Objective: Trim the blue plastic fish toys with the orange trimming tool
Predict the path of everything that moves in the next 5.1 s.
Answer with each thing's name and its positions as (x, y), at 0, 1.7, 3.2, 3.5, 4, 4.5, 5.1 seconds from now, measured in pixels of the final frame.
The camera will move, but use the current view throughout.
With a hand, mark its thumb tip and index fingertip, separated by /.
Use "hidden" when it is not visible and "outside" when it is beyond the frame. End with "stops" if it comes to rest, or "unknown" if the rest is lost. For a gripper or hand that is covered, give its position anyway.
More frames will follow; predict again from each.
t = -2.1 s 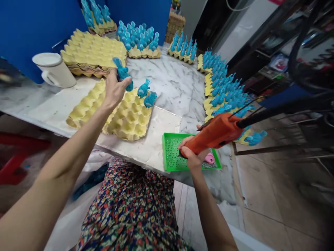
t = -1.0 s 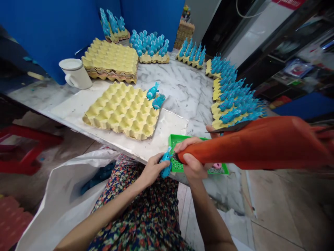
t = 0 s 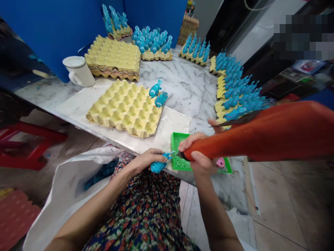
orange trimming tool: (261, 136) (226, 144) (264, 145) (255, 147) (245, 141) (237, 136) (219, 131)
blue plastic fish toy: (160, 164) (165, 149) (166, 151) (167, 150) (145, 163) (117, 178) hidden
left hand: (169, 159)/(167, 161) (173, 145)/(167, 145) (170, 141)/(169, 145) (170, 141)/(168, 145) unknown
right hand: (186, 149)/(185, 149) (174, 154)/(175, 152) (192, 152)/(190, 149) (182, 154)/(181, 153) unknown

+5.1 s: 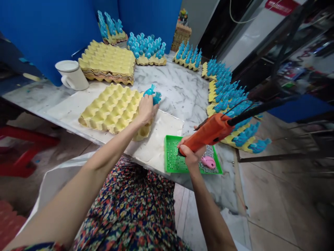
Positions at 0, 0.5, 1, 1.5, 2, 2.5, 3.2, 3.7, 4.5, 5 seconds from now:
orange trimming tool: (208, 134) (211, 140) (227, 137) (205, 136) (236, 129) (200, 135) (228, 139) (225, 141) (207, 142) (213, 135)
blue plastic fish toy: (156, 99) (160, 145) (159, 159) (158, 161) (153, 160) (151, 153) (155, 152) (156, 150) (157, 149) (158, 153)
left hand: (158, 105)/(156, 101) (164, 143)/(164, 144) (164, 157)/(165, 158) (162, 157)/(162, 160) (160, 155)/(157, 159) (163, 149)/(158, 150) (163, 145)/(158, 147) (163, 144)/(158, 146) (166, 144)/(160, 145) (168, 148)/(163, 149)
right hand: (182, 144)/(184, 143) (183, 145)/(186, 146) (171, 147)/(172, 145) (165, 145)/(173, 139) (176, 144)/(175, 143) (173, 143)/(177, 141) (179, 145)/(178, 147) (172, 149)/(172, 149) (165, 151)/(166, 151) (172, 151)/(174, 150)

